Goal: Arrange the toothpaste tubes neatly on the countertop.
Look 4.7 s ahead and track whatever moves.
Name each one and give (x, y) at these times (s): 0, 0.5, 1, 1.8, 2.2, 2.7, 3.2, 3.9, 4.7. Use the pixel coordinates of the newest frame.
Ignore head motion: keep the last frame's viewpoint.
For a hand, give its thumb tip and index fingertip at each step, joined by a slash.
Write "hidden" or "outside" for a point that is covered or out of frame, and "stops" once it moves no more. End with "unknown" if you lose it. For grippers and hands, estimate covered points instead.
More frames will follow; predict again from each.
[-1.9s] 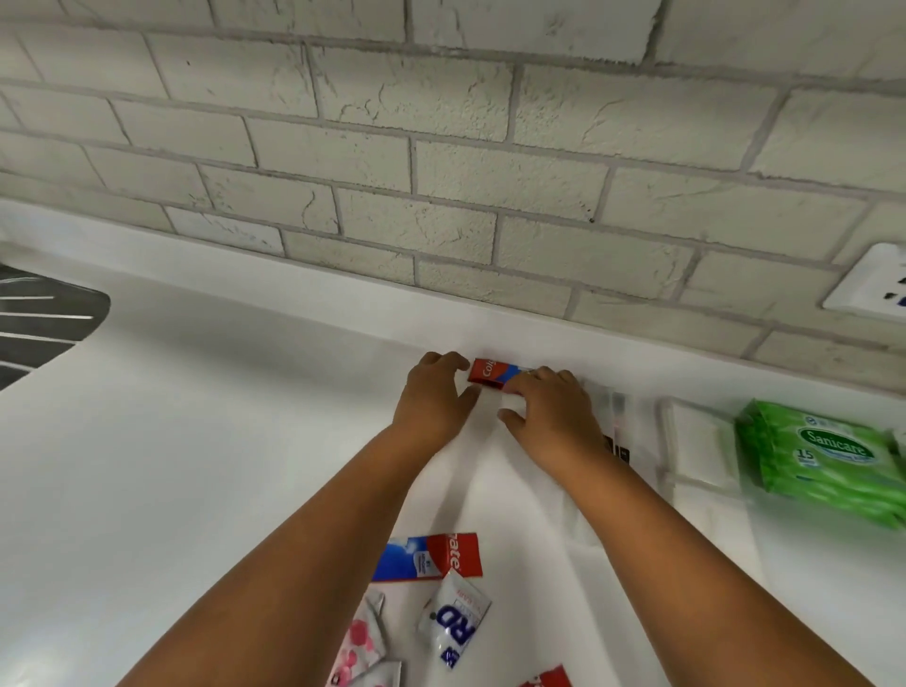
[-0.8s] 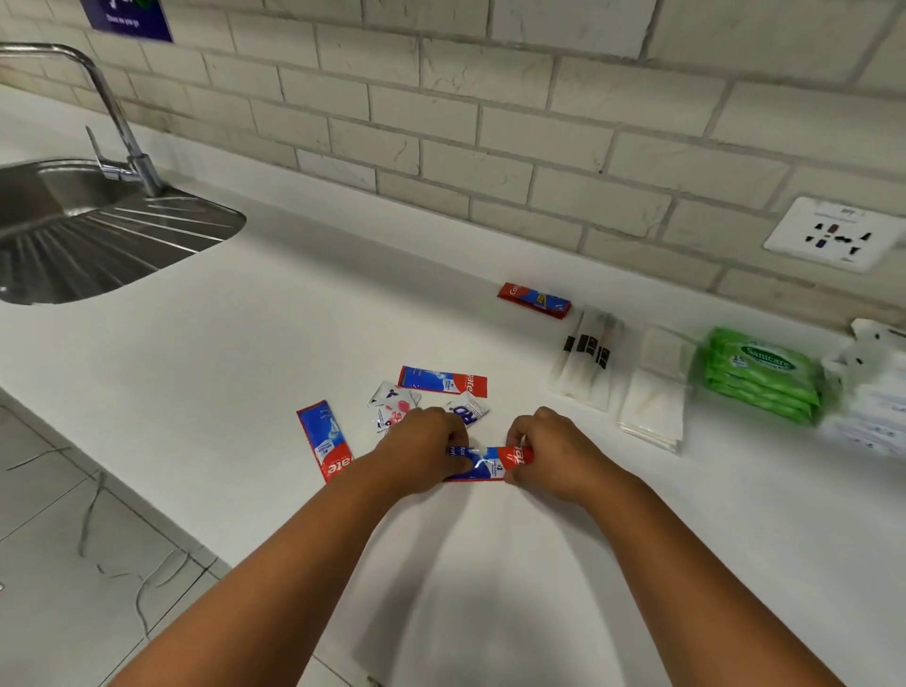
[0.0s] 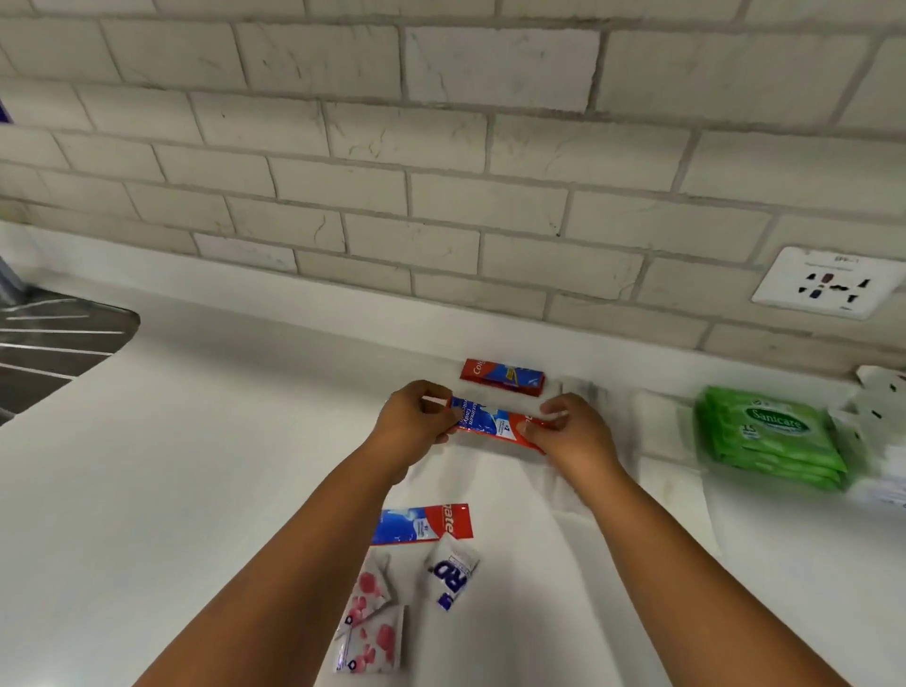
red and blue toothpaste sachet: (495, 422) (501, 365) (500, 366) (496, 360) (502, 370) (502, 370) (502, 370) hidden hidden
red and blue toothpaste sachet: (420, 524) (420, 524) (420, 524) (420, 524) (420, 524) (415, 512) (423, 501) (494, 372) (502, 366)
left hand: (460, 404)/(450, 398) (474, 360)/(466, 351) (474, 363)/(468, 353) (465, 351)/(456, 349) (416, 439)/(416, 437) (390, 514)/(381, 487) (393, 503)/(384, 474) (463, 364)/(451, 365) (476, 361)/(472, 352)
right hand: (518, 421)/(540, 411) (526, 375)/(531, 366) (526, 376)/(534, 365) (503, 377)/(512, 361) (444, 472)/(445, 452) (437, 506)/(446, 480) (444, 496)/(456, 481) (523, 377)/(530, 373) (521, 375)/(536, 364)

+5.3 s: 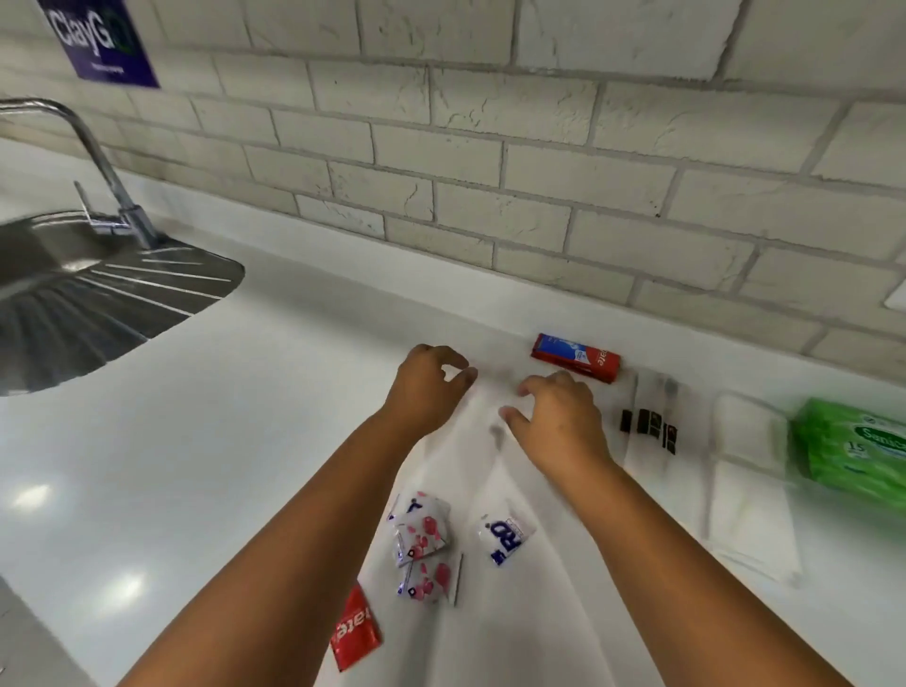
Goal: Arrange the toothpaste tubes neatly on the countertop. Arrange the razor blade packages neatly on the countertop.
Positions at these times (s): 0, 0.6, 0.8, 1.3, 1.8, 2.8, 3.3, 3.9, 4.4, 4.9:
red and blue toothpaste sachet: (353, 628) (353, 628) (317, 630) (322, 623) (392, 501) (568, 349) stops
white packet with blue RD lettering: (503, 534) (503, 534) (503, 534) (503, 534) (503, 534) (503, 534) (503, 534) (503, 534) (494, 546) (512, 494)
left hand: (476, 368)/(468, 366) (316, 558)/(300, 521) (323, 572)/(296, 527) (328, 578)/(294, 535) (345, 480)/(345, 476) (532, 341)/(527, 333) (533, 340)/(529, 334) (512, 397)/(509, 398) (459, 506)/(466, 495) (475, 485)/(481, 468)
right hand: (503, 402)/(519, 385) (343, 619)/(365, 580) (332, 646)/(369, 589) (338, 645)/(366, 601) (436, 491)/(442, 480) (592, 364)/(600, 351) (591, 372)/(603, 354) (543, 433)/(552, 419) (514, 535)/(473, 498) (524, 496)/(534, 496)

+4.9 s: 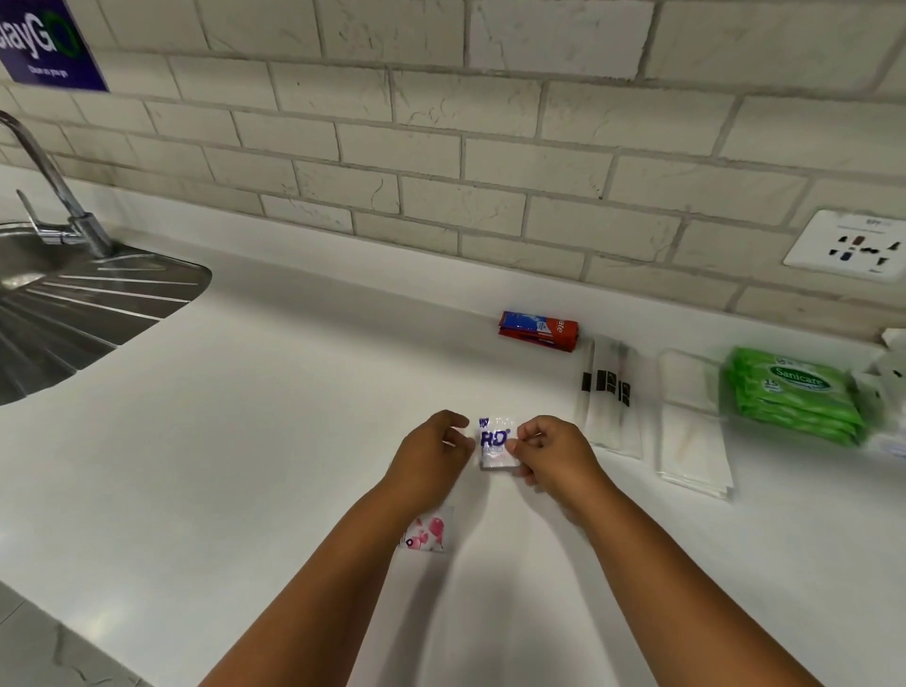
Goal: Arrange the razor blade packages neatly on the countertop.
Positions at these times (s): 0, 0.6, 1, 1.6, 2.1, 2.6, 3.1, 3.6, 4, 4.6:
white packet with blue RD lettering: (497, 442) (502, 368) (506, 346) (506, 342) (505, 348) (505, 348) (505, 348) (505, 348) hidden hidden
white packet with pink pattern: (419, 491) (419, 491) (419, 491) (419, 491) (419, 491) (423, 486) (444, 457) (493, 376) (508, 342) (508, 345)
left hand: (465, 436)/(468, 423) (486, 368)/(485, 365) (491, 345)/(494, 343) (477, 342)/(475, 339) (410, 426)/(416, 435) (414, 490)/(409, 471) (431, 443)/(430, 442) (476, 374)/(476, 370) (495, 338)/(492, 338) (495, 341)/(488, 344)
right hand: (508, 442)/(516, 441) (510, 371)/(520, 364) (515, 344)/(516, 344) (511, 345)/(513, 347) (434, 445)/(440, 446) (418, 484)/(438, 472) (449, 446)/(470, 439) (501, 378)/(511, 373) (516, 337)/(525, 337) (517, 342)/(524, 340)

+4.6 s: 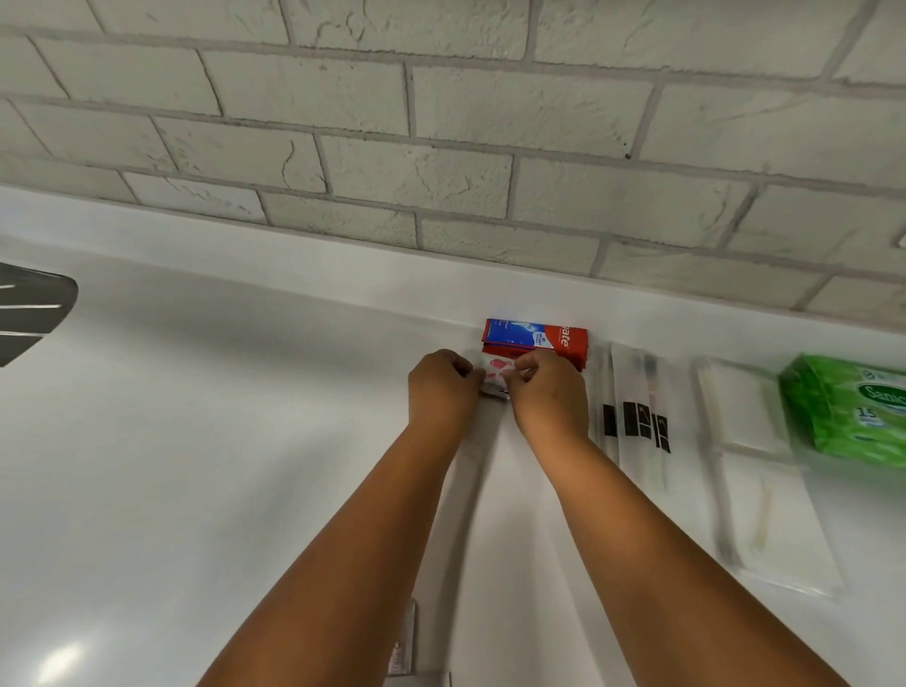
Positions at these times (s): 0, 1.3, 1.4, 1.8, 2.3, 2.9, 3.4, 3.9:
white packet with pink pattern: (497, 373) (494, 399) (494, 399) (494, 399) hidden hidden hidden hidden
white packet with blue RD lettering: (402, 639) (403, 611) (418, 582) (479, 463) (501, 369) (496, 370) (499, 389) (499, 389)
white packet with pink pattern: outside outside outside outside outside outside outside (438, 639)
left hand: (478, 366)/(468, 368) (377, 583)/(392, 540) (389, 554)/(383, 505) (449, 479)/(450, 479) (479, 372)/(480, 370) (461, 365)/(460, 369) (392, 550)/(398, 556) (388, 628)/(386, 606)
right hand: (509, 366)/(517, 360) (421, 596)/(431, 585) (434, 570)/(444, 568) (490, 467)/(496, 467) (511, 368)/(528, 363) (507, 368)/(517, 366) outside/(413, 624) (452, 672)/(467, 654)

